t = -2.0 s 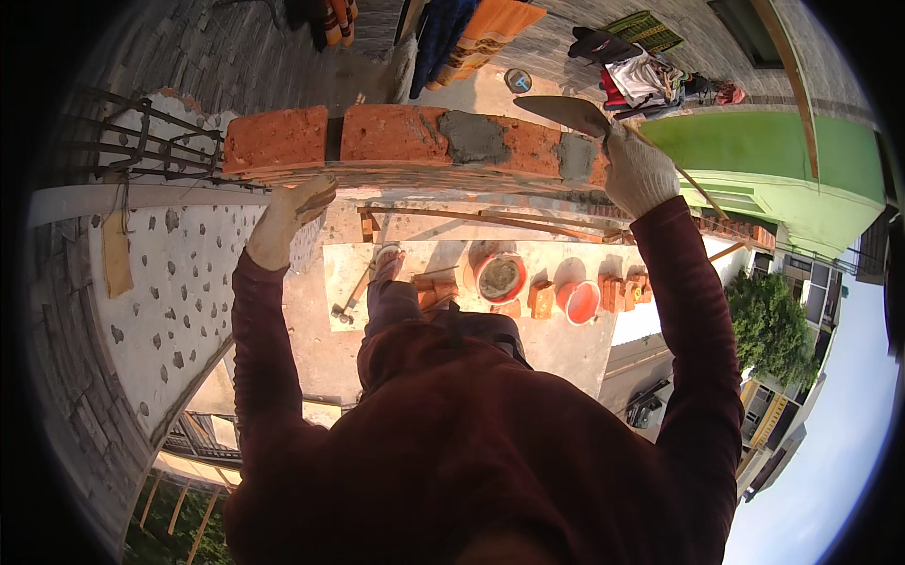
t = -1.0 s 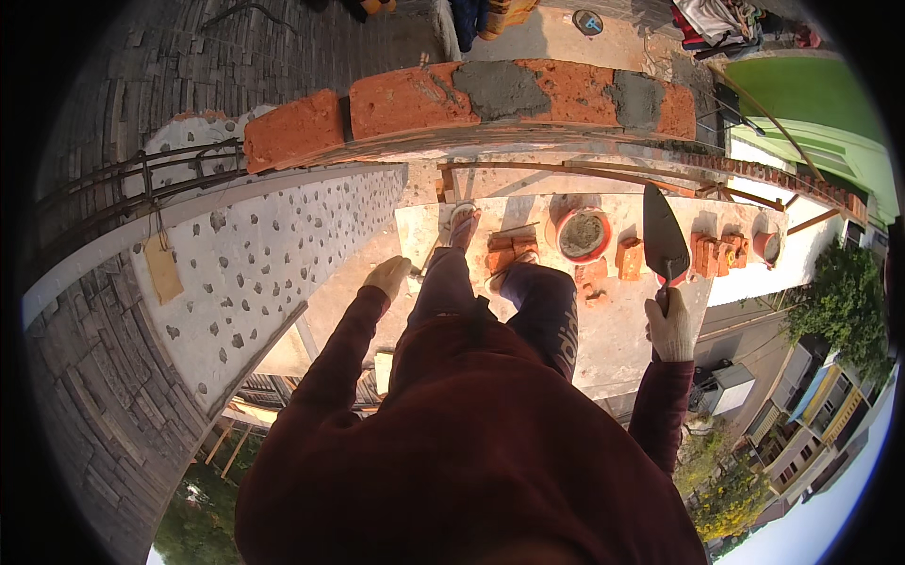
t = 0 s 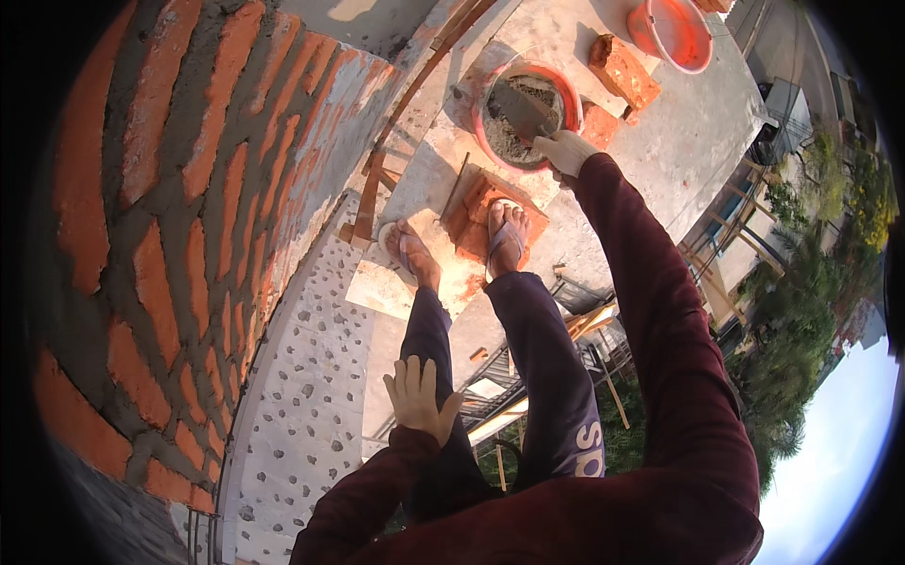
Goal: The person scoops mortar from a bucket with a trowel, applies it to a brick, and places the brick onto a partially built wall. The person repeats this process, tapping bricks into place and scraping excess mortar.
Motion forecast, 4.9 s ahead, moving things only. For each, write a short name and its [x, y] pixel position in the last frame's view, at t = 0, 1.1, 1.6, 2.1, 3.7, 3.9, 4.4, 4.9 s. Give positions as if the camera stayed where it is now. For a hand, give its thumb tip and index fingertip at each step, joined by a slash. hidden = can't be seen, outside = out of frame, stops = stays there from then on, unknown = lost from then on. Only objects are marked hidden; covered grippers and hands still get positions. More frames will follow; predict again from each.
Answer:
metal trowel with wooden handle: [526, 116] [531, 142] [604, 241] [124, 524] [180, 510] [179, 490] [184, 502] [108, 469]
left hand: [457, 397]/[428, 362] [440, 401]/[414, 366] [270, 457]/[290, 418] [213, 465]/[181, 425] [220, 481]/[179, 431] [220, 473]/[178, 426] [216, 482]/[177, 447] [220, 469]/[177, 430]
right hand: [540, 152]/[542, 165] [554, 187]/[547, 176] [672, 357]/[657, 316] outside/[144, 564] [189, 528]/[195, 510] [197, 514]/[204, 489] [193, 514]/[209, 502] [106, 479]/[88, 468]

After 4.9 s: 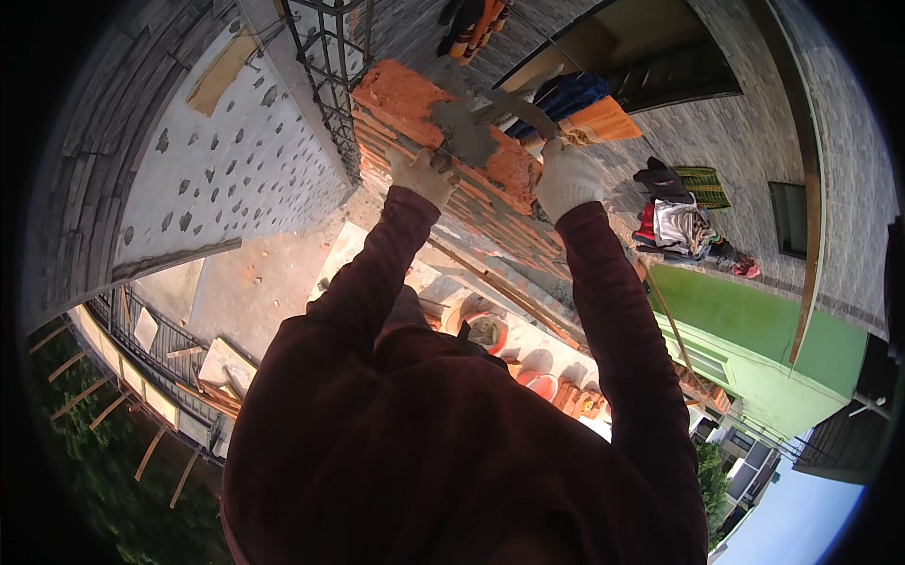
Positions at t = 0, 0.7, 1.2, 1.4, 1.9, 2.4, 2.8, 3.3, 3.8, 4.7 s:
metal trowel with wooden handle: [525, 114] [491, 207] [505, 353] [492, 341] [468, 334] [509, 367] [578, 268] [520, 175] [485, 166] [493, 213]
left hand: [383, 145]/[441, 141] [366, 185]/[398, 190] [395, 327]/[403, 299] [370, 333]/[385, 303] [370, 321]/[380, 291] [380, 183]/[386, 196] [384, 137]/[414, 138] [405, 136]/[430, 130] [433, 150]/[434, 133] [356, 166]/[383, 176]
right hand: [548, 167]/[559, 150] [492, 240]/[503, 222] [496, 378]/[497, 379] [486, 356]/[484, 357] [457, 348]/[456, 347] [492, 400]/[492, 391] [569, 339]/[569, 320] [527, 219]/[527, 227] [513, 197]/[520, 208] [498, 243]/[513, 236]

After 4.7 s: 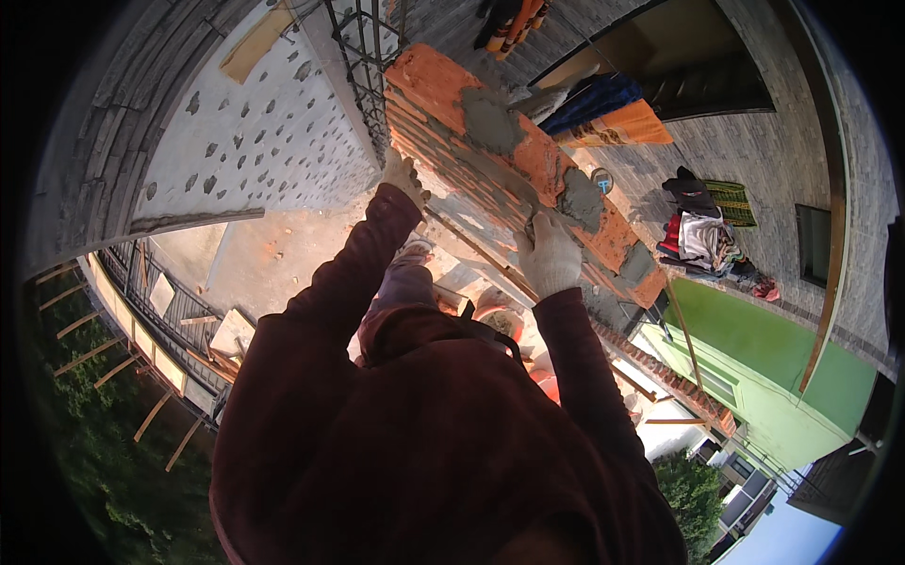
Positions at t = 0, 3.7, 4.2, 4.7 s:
metal trowel with wooden handle: [520, 202] [579, 244] [601, 263] [622, 313]
right hand: [522, 233]/[539, 227] [573, 275]/[582, 272] [600, 285]/[608, 280] [621, 351]/[628, 344]

